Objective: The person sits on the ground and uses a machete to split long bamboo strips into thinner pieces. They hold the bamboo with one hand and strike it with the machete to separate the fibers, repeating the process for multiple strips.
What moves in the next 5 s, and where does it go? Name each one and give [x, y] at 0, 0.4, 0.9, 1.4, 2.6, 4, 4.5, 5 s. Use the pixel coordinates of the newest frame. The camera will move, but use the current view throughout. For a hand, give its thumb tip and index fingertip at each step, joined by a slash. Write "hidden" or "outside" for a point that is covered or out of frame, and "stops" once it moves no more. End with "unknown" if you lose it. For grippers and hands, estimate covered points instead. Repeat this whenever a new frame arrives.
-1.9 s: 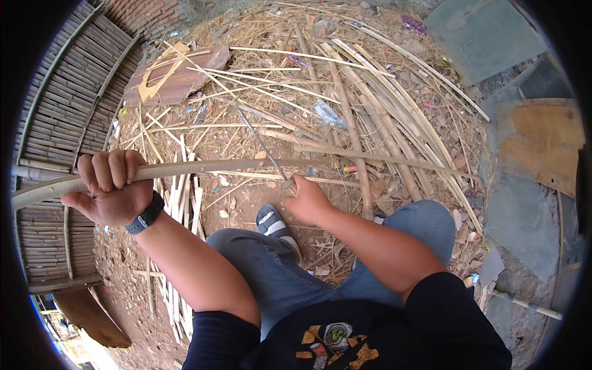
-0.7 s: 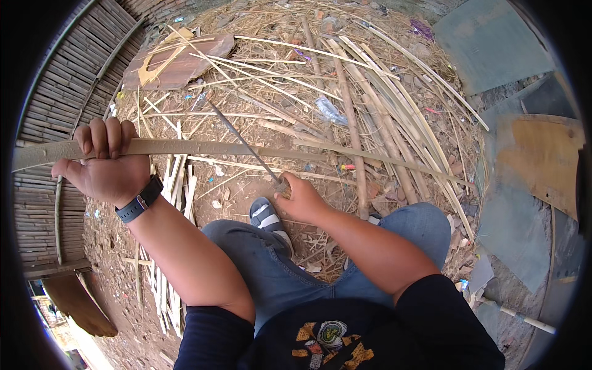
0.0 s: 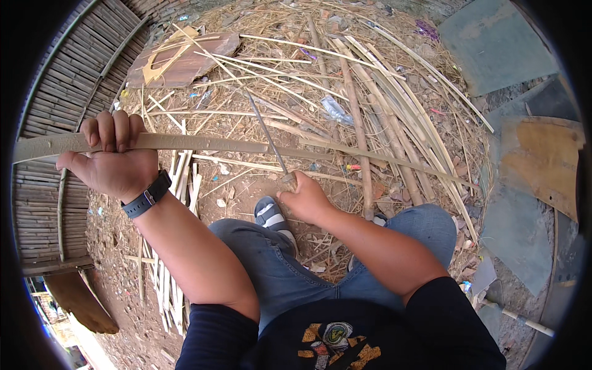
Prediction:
machete: [272, 143] [272, 141] [271, 140] [292, 152] [413, 66] [312, 85] [309, 87] [303, 92]
long flat bamboo strip: [185, 142] [184, 140] [193, 138] [196, 143] [234, 109] [299, 88] [296, 100] [294, 105]
left hand: [56, 165]/[96, 145] [54, 162]/[97, 137] [48, 163]/[99, 135] [55, 159]/[100, 131] [52, 206]/[63, 192] [263, 119]/[242, 127] [271, 123]/[258, 125] [278, 122]/[264, 127]
right hand: [281, 193]/[288, 181] [281, 193]/[289, 177] [291, 192]/[298, 178] [304, 195]/[310, 180] [375, 106]/[378, 96] [367, 131]/[376, 114] [350, 137]/[358, 119] [346, 134]/[353, 118]

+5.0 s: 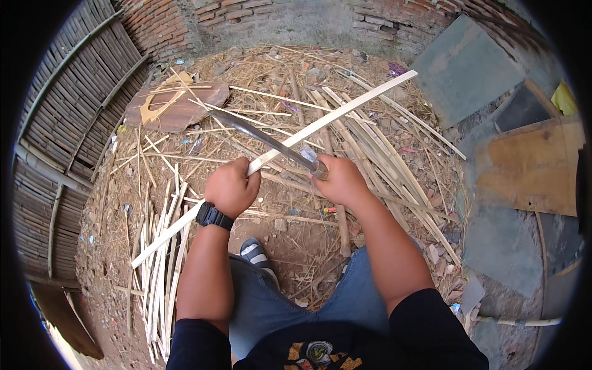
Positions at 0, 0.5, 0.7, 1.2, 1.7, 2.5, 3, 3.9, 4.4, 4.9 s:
machete: [276, 145] [285, 139] [263, 162] [270, 163] [294, 132] [280, 144] [280, 142] [342, 107] [337, 113] [353, 102]
long flat bamboo strip: [268, 156] [259, 165] [263, 169] [264, 173] [261, 166] [259, 170] [258, 162] [252, 153] [256, 150] [254, 161]
left hand: [255, 171]/[244, 175] [252, 175]/[241, 178] [255, 178]/[244, 180] [258, 178]/[248, 182] [253, 178]/[244, 181] [250, 181]/[241, 183] [244, 179]/[235, 181] [242, 172]/[214, 184] [237, 169]/[214, 187] [236, 176]/[214, 192]
right hand: [312, 178]/[318, 165] [313, 176]/[321, 161] [307, 186]/[312, 169] [308, 185]/[313, 170] [314, 180]/[318, 164] [313, 180]/[320, 166] [320, 179]/[323, 166] [346, 153]/[354, 144] [347, 159]/[352, 148] [346, 150]/[357, 142]

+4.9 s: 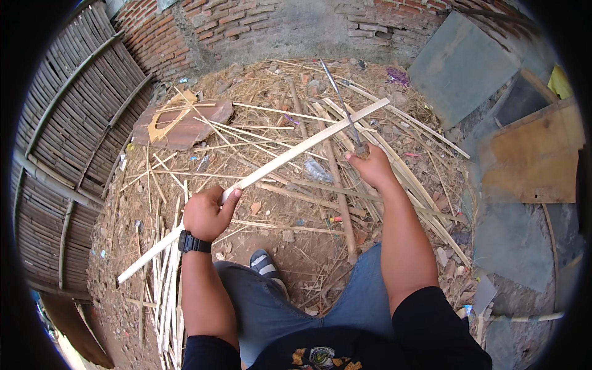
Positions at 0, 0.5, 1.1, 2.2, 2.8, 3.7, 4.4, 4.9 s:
machete: [346, 114] [338, 113] [363, 108] [324, 121] [290, 147] [296, 139] [276, 173] [288, 151]
long flat bamboo strip: [254, 177] [257, 167] [257, 174] [255, 173] [257, 163] [262, 170] [267, 188] [261, 175]
left hand: [238, 192]/[219, 207] [234, 189]/[217, 207] [235, 192]/[218, 211] [237, 193]/[220, 208] [239, 188]/[230, 187] [246, 187]/[241, 184] [258, 198]/[249, 202] [254, 190]/[245, 185]
right hand: [343, 160]/[353, 152] [338, 166]/[345, 156] [357, 152]/[367, 146] [339, 164]/[347, 155] [329, 182]/[331, 165] [330, 177]/[335, 162] [316, 190]/[319, 174] [318, 187]/[324, 171]

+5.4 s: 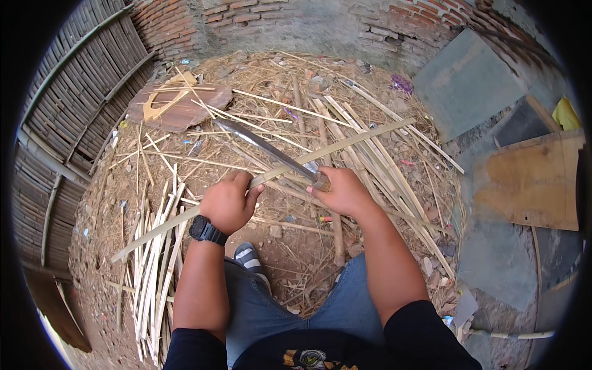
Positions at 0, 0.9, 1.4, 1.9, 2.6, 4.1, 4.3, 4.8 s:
machete: [281, 157] [259, 178] [302, 132] [348, 121] [307, 132] [284, 145] [276, 162] [282, 155]
long flat bamboo strip: [262, 179] [278, 175] [261, 174] [252, 185] [264, 172] [263, 175] [265, 179] [271, 170]
left hand: [258, 186]/[246, 182] [267, 204]/[249, 201] [263, 202]/[244, 198] [256, 205]/[237, 202] [257, 194]/[239, 193] [255, 190]/[240, 194] stops
right hand: [313, 190]/[320, 171] [305, 195]/[309, 179] [317, 177]/[322, 168] [338, 164]/[343, 159] [327, 174]/[340, 163] [309, 189]/[322, 173] [310, 193]/[317, 178] [315, 186]/[320, 171]

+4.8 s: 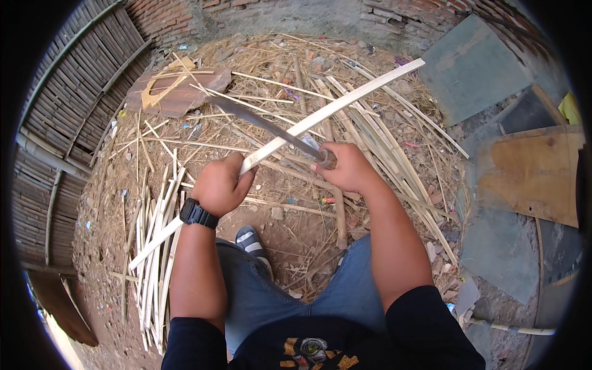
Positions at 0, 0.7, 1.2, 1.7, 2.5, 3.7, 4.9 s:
machete: [280, 134] [288, 116] [261, 160] [281, 130] [273, 140] [282, 132] [276, 130]

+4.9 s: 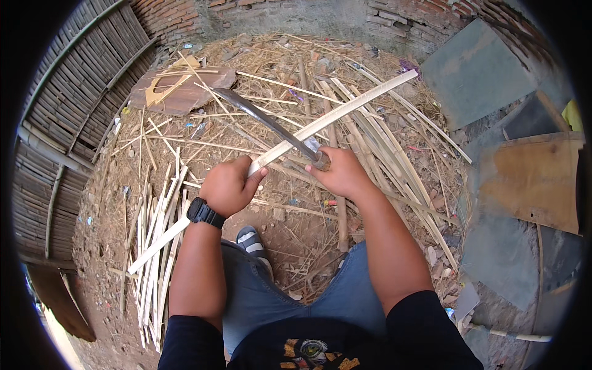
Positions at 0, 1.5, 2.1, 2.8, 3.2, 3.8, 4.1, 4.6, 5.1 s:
machete: [280, 130] [345, 95] [373, 86] [308, 112] [307, 119] [371, 93] [408, 90] [341, 99] [297, 113]
long flat bamboo strip: [268, 157] [265, 146] [268, 155] [285, 133] [252, 146] [219, 177] [169, 77] [181, 96] [212, 94]
left hand: [265, 171]/[245, 175] [256, 168]/[240, 174] [259, 173]/[242, 176] [249, 166]/[227, 177] [187, 200]/[168, 209] [160, 233]/[149, 242] [153, 172]/[147, 182] [195, 103]/[209, 98] [232, 106]/[246, 97]
right hand: [308, 170]/[316, 155] [340, 147]/[347, 145] [366, 129]/[376, 128] [350, 138]/[358, 130] [349, 145]/[353, 132] [369, 132]/[379, 130] [379, 123]/[382, 131] [320, 143]/[327, 149] [291, 171]/[300, 164]

